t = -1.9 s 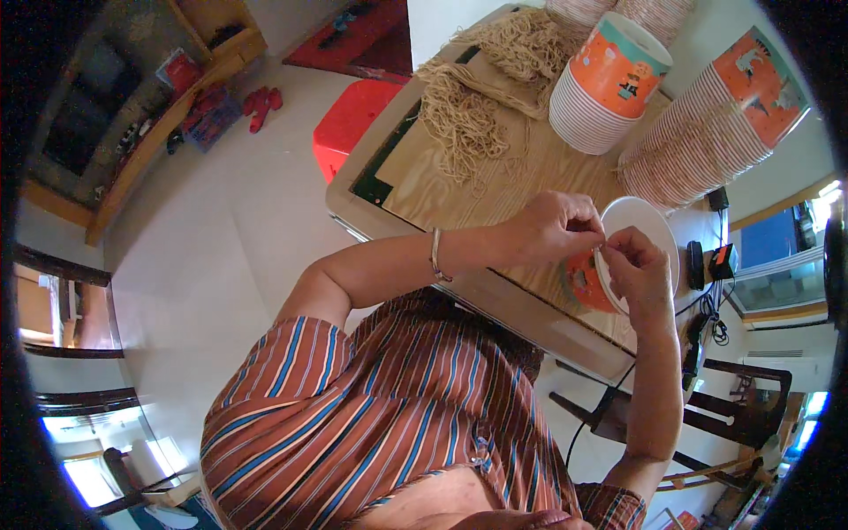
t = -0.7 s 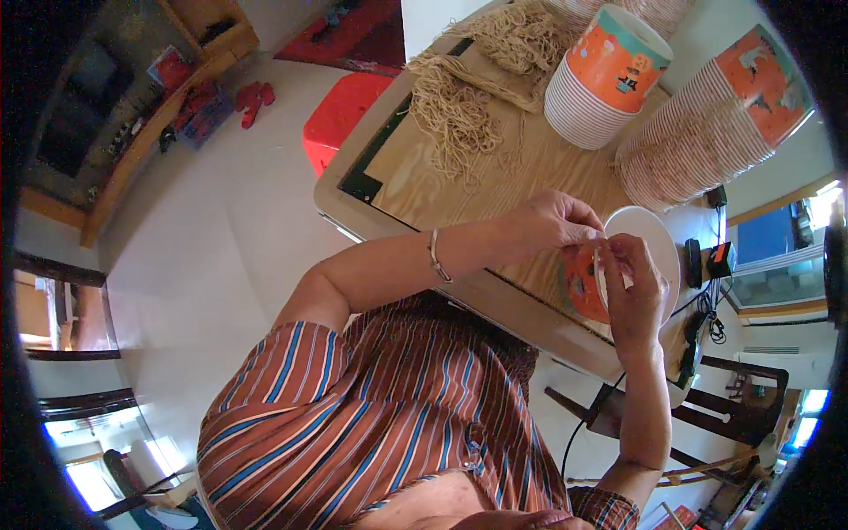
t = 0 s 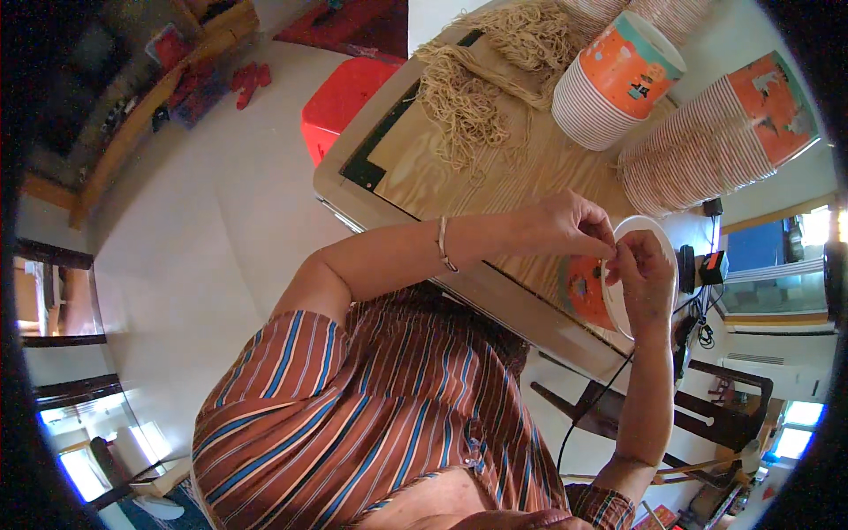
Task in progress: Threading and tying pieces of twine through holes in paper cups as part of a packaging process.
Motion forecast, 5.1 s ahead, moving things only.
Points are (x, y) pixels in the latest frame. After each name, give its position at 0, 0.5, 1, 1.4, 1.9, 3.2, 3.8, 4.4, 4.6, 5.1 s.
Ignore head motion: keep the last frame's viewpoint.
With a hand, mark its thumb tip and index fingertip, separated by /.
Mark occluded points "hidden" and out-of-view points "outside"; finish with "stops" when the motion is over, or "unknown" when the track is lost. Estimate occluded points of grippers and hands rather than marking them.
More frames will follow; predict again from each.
orange paper cup: (625, 278) (625, 278) (626, 279) (625, 278) (627, 277) (627, 276) (624, 270) (623, 272) (623, 271) (635, 251)
piece of twine: (615, 252) (617, 252) (619, 247) (615, 251) (613, 256) (614, 251) (605, 249) (616, 257) (621, 259) (635, 268)
left hand: (608, 255)/(605, 253) (608, 253)/(607, 251) (611, 252)/(607, 251) (610, 252)/(605, 250) (602, 263)/(601, 254) (599, 255)/(598, 239) (598, 254)/(594, 244) (600, 263)/(601, 256) (597, 268)/(600, 259) (589, 276)/(600, 272)
right hand: (621, 245)/(617, 248) (638, 238)/(626, 247) (619, 258)/(619, 243) (623, 255)/(623, 253) (621, 255)/(622, 255) (627, 249)/(625, 248) (621, 249)/(621, 246) (630, 244)/(637, 225) (642, 248)/(656, 233) (671, 243)/(677, 235)

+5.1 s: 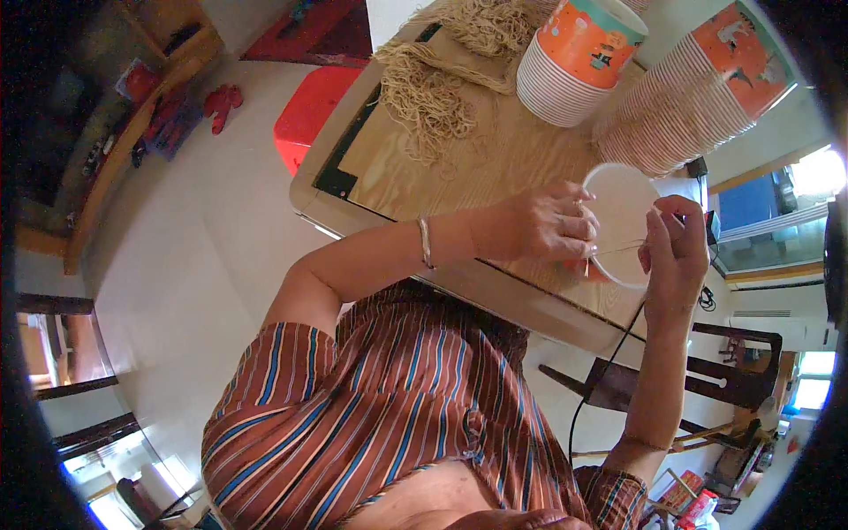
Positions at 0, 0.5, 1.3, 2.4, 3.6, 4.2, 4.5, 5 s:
orange paper cup: (620, 228) (560, 165) (574, 186) (599, 255) stops
piece of twine: (620, 246) (621, 204) (634, 199) (662, 251) (607, 212) (603, 212) (598, 215) (599, 221)
left hand: (575, 260)/(585, 254) (570, 243)/(581, 238) (518, 225)/(545, 219) (608, 194)/(618, 174) (589, 217)/(582, 202) (588, 205)/(591, 201) (588, 206)/(594, 203) (592, 219)/(601, 210)
right hand: (655, 216)/(661, 207) (666, 199)/(667, 198) (691, 196)/(690, 199) (710, 172)/(695, 179) (610, 219)/(617, 179) (609, 232)/(608, 234) (596, 241)/(594, 239) (592, 232)/(595, 214)

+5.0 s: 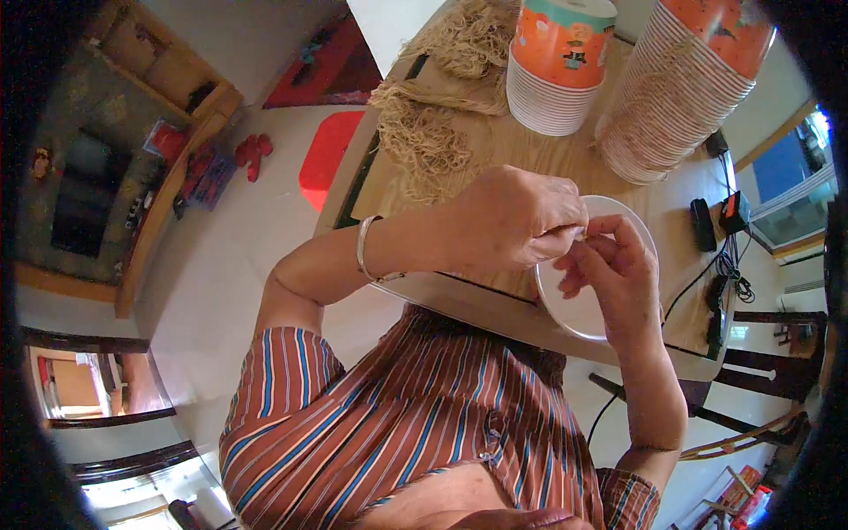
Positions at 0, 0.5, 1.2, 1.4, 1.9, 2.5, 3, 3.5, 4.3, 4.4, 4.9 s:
piece of twine: (580, 236) (586, 237) (580, 235) (579, 232) (568, 243) hidden hidden (548, 242) stops
left hand: (568, 236)/(578, 224) (575, 203)/(562, 213) (580, 236)/(564, 230) (577, 232)/(566, 225) (551, 217)/(553, 213) (527, 235)/(543, 221) (524, 242)/(538, 229) (527, 245)/(537, 232) (529, 244)/(535, 231) (530, 247)/(534, 234) (523, 247)/(532, 236)
right hand: (577, 247)/(580, 227) (587, 247)/(586, 248) (580, 244)/(584, 242) (583, 238)/(588, 235) (577, 242)/(576, 250) unknown

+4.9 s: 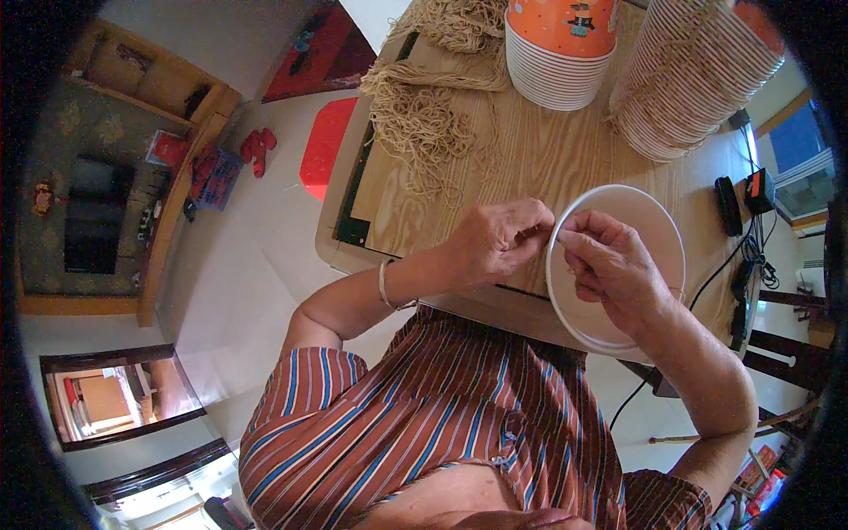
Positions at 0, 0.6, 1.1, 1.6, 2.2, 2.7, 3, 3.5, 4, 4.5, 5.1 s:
orange paper cup: (613, 268) (613, 266) (612, 265) (610, 263) (600, 271) (593, 274) (593, 274) (590, 272) (592, 273) (588, 274) (591, 266)
piece of twine: (558, 235) (557, 233) (556, 231) (555, 233) (557, 233) (550, 226) (554, 228) (537, 216) (554, 214) (535, 213) (544, 207)
left hand: (537, 240)/(547, 228) (543, 239)/(547, 227) (545, 241)/(546, 221) (534, 228)/(542, 214) (543, 237)/(542, 225) (533, 228)/(532, 215) (543, 239)/(542, 225) (532, 220)/(536, 230) (550, 225)/(554, 216) (522, 205)/(530, 220) (521, 196)/(515, 192)

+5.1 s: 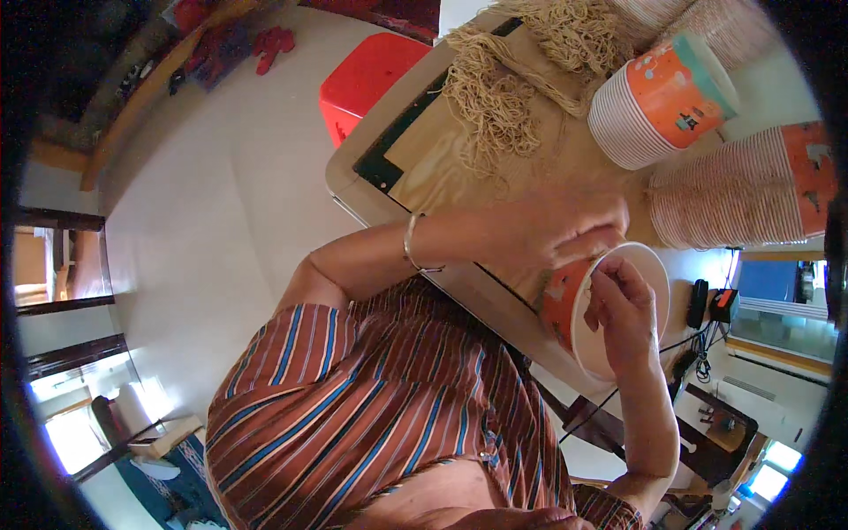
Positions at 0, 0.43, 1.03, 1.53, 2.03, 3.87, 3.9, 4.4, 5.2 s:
orange paper cup: (608, 310) (612, 311) (626, 304) (635, 296) (633, 311) stops
piece of twine: (610, 252) (651, 272) (674, 307) (646, 257) (632, 299) (623, 300) (623, 299) (617, 272) (627, 271)
left hand: (614, 239)/(606, 232) (655, 266)/(649, 249) (656, 277)/(648, 259) (650, 261)/(651, 254) (610, 305)/(622, 306) (615, 300)/(621, 293) (615, 300)/(619, 293) (607, 281)/(607, 276) (625, 274)/(622, 265)
right hand: (597, 274)/(594, 272) (596, 281)/(592, 281) (611, 288)/(626, 259) (620, 265)/(622, 281) (632, 266)/(623, 282) (630, 274)/(620, 291) (630, 274)/(619, 290) (623, 274)/(616, 280) (629, 283)/(632, 279)

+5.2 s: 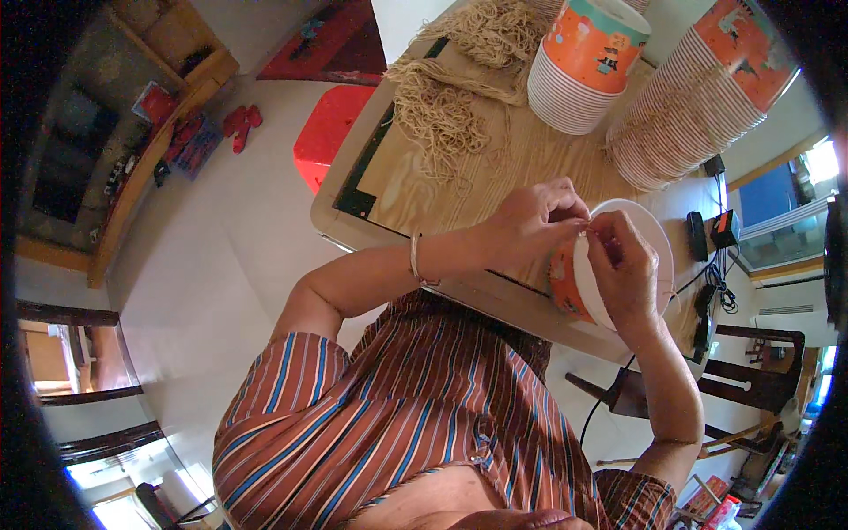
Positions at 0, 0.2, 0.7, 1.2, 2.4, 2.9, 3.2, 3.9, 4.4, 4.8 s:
left hand: (585, 229)/(581, 221) (583, 227)/(582, 221) (584, 227)/(586, 226) (580, 236)/(585, 230) (588, 235)/(583, 224) (587, 239)/(590, 229) stops
right hand: (595, 238)/(596, 232) (595, 238)/(597, 231) (598, 237)/(597, 226) (595, 235)/(599, 231) (596, 239)/(596, 245) (597, 242)/(599, 244) (606, 242)/(608, 233) (610, 230)/(606, 237) (615, 230)/(606, 239) (609, 239)/(607, 238)

